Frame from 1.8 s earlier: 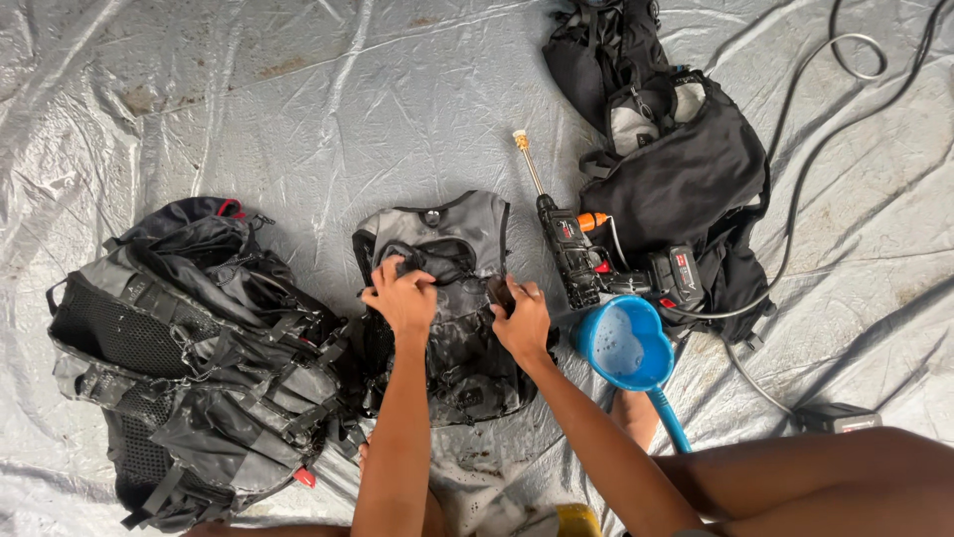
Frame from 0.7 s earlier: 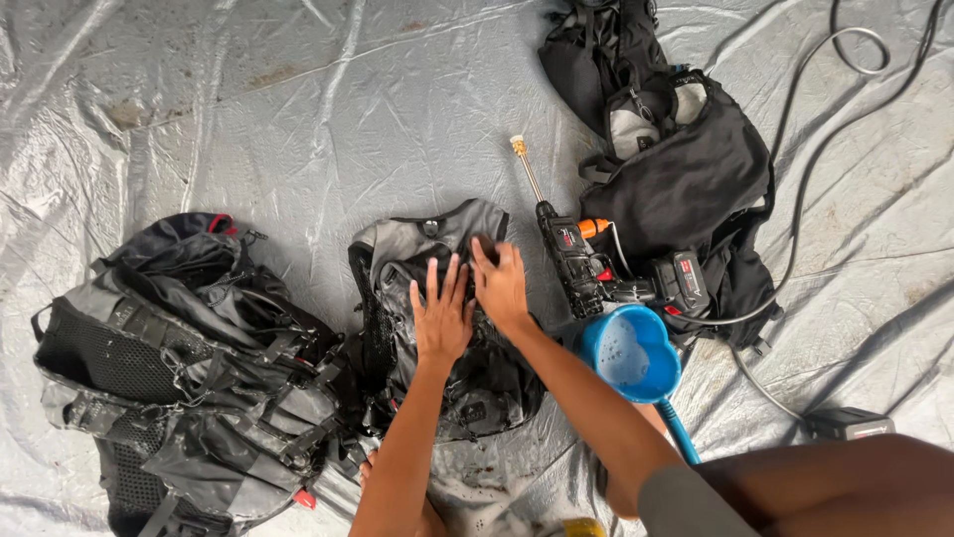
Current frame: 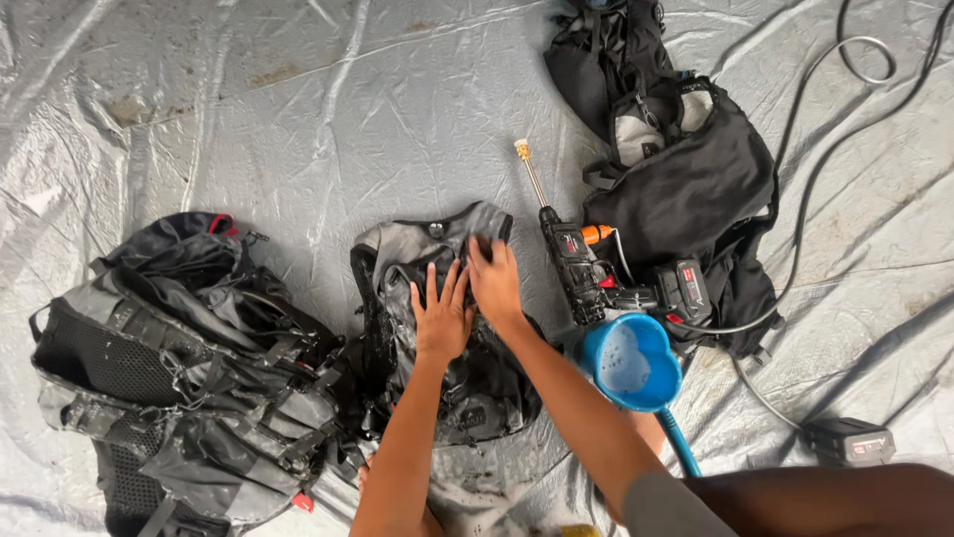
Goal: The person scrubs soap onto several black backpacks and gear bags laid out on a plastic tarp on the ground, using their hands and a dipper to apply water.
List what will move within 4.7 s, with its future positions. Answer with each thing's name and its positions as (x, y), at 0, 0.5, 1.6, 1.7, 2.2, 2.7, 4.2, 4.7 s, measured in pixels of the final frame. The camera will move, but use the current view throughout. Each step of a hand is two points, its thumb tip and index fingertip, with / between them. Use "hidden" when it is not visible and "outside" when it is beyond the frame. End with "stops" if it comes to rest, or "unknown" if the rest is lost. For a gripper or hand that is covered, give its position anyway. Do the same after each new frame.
small dark scrub brush: (484, 248) (491, 267) (513, 329) (504, 284) (503, 278) (498, 274) (616, 364) (502, 270)
left hand: (478, 310)/(474, 270) (475, 312)/(471, 271) (479, 304)/(471, 267) (478, 304)/(471, 267) (479, 302)/(471, 265) (478, 305)/(471, 265) (482, 314)/(482, 287) (490, 307)/(495, 283)
right hand: (470, 261)/(470, 241) (475, 271)/(475, 255) (501, 334)/(499, 307) (498, 297)/(497, 269) (489, 286)/(491, 256) (480, 280)/(483, 249) (613, 380)/(627, 361) (494, 283)/(504, 253)

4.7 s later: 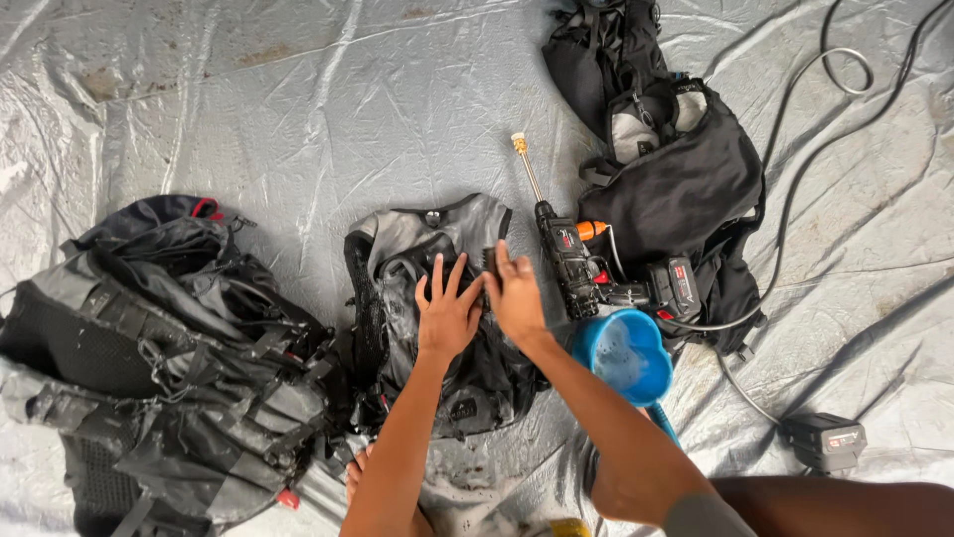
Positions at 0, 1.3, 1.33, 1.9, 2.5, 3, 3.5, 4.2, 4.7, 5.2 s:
small dark scrub brush: (496, 264) (486, 252) (489, 270) (492, 226) (446, 209) (450, 238) (484, 264) (501, 208) (481, 242) (473, 255)
left hand: (484, 301)/(489, 276) (479, 296)/(474, 277) (480, 296)/(473, 278) (480, 298)/(473, 286) (478, 297)/(471, 284) stops
right hand: (488, 277)/(499, 246) (471, 251)/(477, 227) (471, 267)/(476, 242) (472, 238)/(473, 212) (428, 225)/(419, 196) (434, 248)/(423, 224) (466, 269)/(466, 244) (486, 220)/(497, 199) (467, 251)/(471, 228) (458, 260)/(459, 233)

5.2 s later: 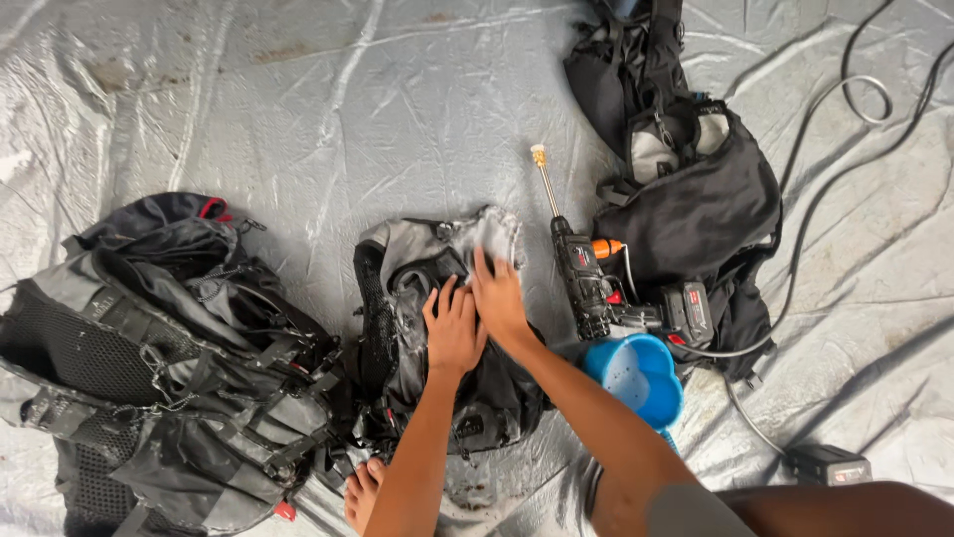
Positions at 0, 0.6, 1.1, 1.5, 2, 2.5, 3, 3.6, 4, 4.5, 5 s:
small dark scrub brush: (487, 265) (505, 259) (524, 251) (484, 247) (492, 244) (406, 260) (396, 263) (399, 260) (398, 279) (479, 276) (610, 374)
left hand: (490, 313)/(479, 301) (448, 277)/(448, 271) (429, 269)/(438, 263) (457, 304)/(443, 276) (456, 305)/(429, 280) (454, 307)/(423, 283) (448, 310)/(421, 287) (447, 310)/(423, 290) (445, 313)/(425, 296) (451, 317)/(425, 288) (464, 328)/(419, 300)
right hand: (471, 269)/(475, 242) (488, 274)/(490, 247) (513, 276)/(513, 242) (466, 292)/(492, 223) (472, 279)/(455, 238) (390, 265)/(376, 257) (381, 278)/(368, 273) (384, 258)/(369, 253) (391, 280)/(375, 277) (468, 303)/(464, 284) (612, 406)/(623, 380)

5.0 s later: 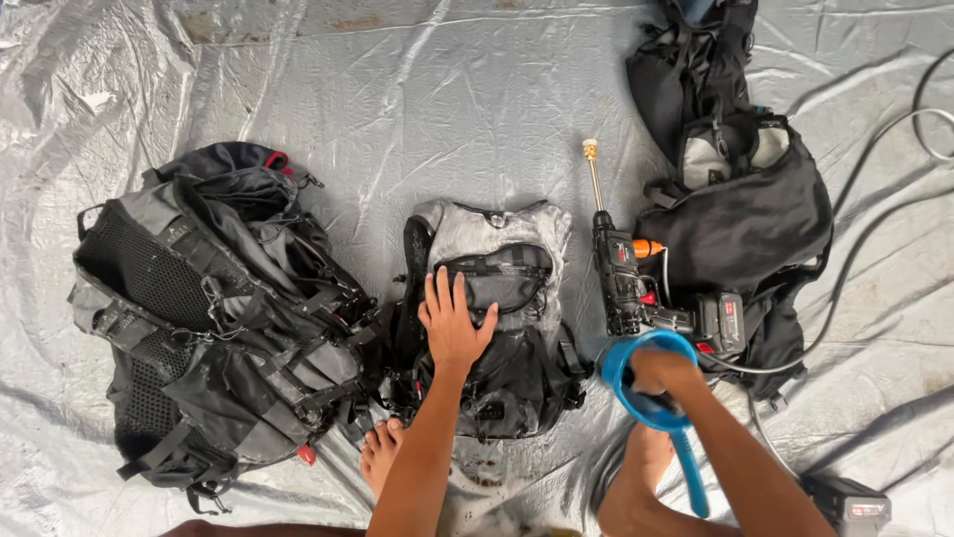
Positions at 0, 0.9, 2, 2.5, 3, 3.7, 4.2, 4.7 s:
small dark scrub brush: (634, 376) (452, 236) (457, 210) (471, 224) (516, 200) (442, 256) (506, 235) (461, 318)
left hand: (500, 306)/(460, 274) (503, 306)/(454, 268) (501, 303)/(455, 269) (501, 305)/(457, 271) (465, 305)/(457, 278) (483, 311)/(453, 285) (476, 311)/(456, 283) (437, 329)/(440, 295)
right hand: (632, 407)/(645, 384) (440, 253)/(425, 226) (451, 223)/(432, 204) (458, 250)/(449, 246) (501, 213)/(498, 191) (423, 276)/(423, 261) (478, 250)/(472, 240) (451, 308)/(462, 307)

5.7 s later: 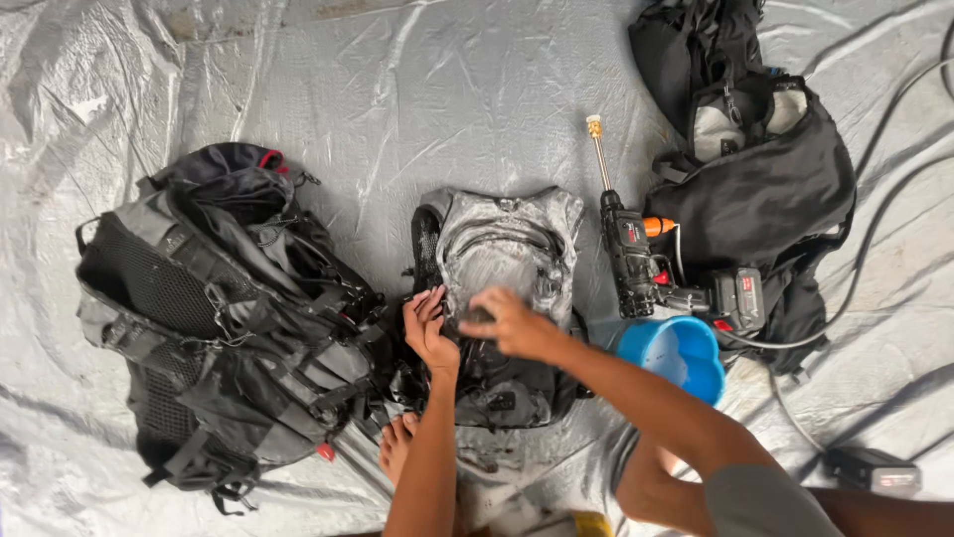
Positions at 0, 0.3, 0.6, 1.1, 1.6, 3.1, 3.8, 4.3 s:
small dark scrub brush: (480, 316) (473, 329) (504, 348) (460, 342) (452, 371) (565, 277) (500, 272) (597, 300)
left hand: (440, 325)/(426, 299) (422, 312)/(444, 300) (458, 297)/(457, 280) (485, 284)/(479, 267) (491, 296)/(481, 268) (490, 280)/(492, 272) (487, 274)/(492, 274) (526, 327)/(508, 301)
right hand: (475, 327)/(464, 331) (470, 336)/(458, 334) (511, 330)/(497, 324) (470, 363)/(443, 360) (459, 379)/(457, 384) (547, 293)/(537, 279) (495, 277)/(497, 276) (595, 324)/(584, 298)

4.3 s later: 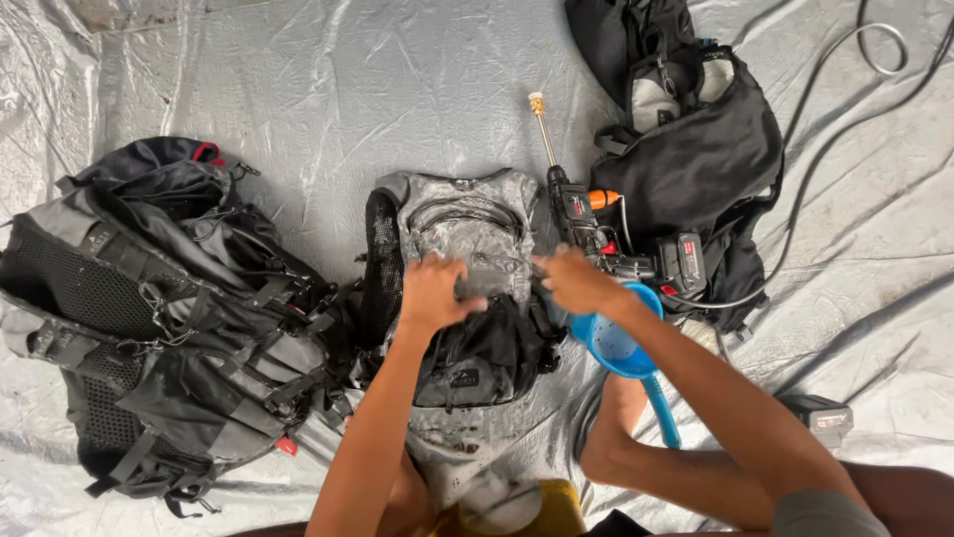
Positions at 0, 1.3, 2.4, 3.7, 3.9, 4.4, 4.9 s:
small gray and black backpack: (456, 289) (459, 255) (458, 259) (456, 263) (457, 249) stops
small dark scrub brush: (549, 273) hidden (461, 290) (476, 325) (452, 359) (497, 319) (512, 325)
left hand: (480, 304)/(460, 280) (432, 323)/(468, 272) (436, 327)/(474, 266) (444, 330)/(466, 245) (445, 329)/(469, 248) (437, 313)/(484, 279) (442, 344)/(485, 279)
right hand: (548, 297)/(536, 273) (616, 366)/(615, 336) (445, 316)/(437, 288) (446, 340)/(436, 322) (446, 368)/(429, 353) (483, 326)/(471, 308) (483, 338)/(476, 317)

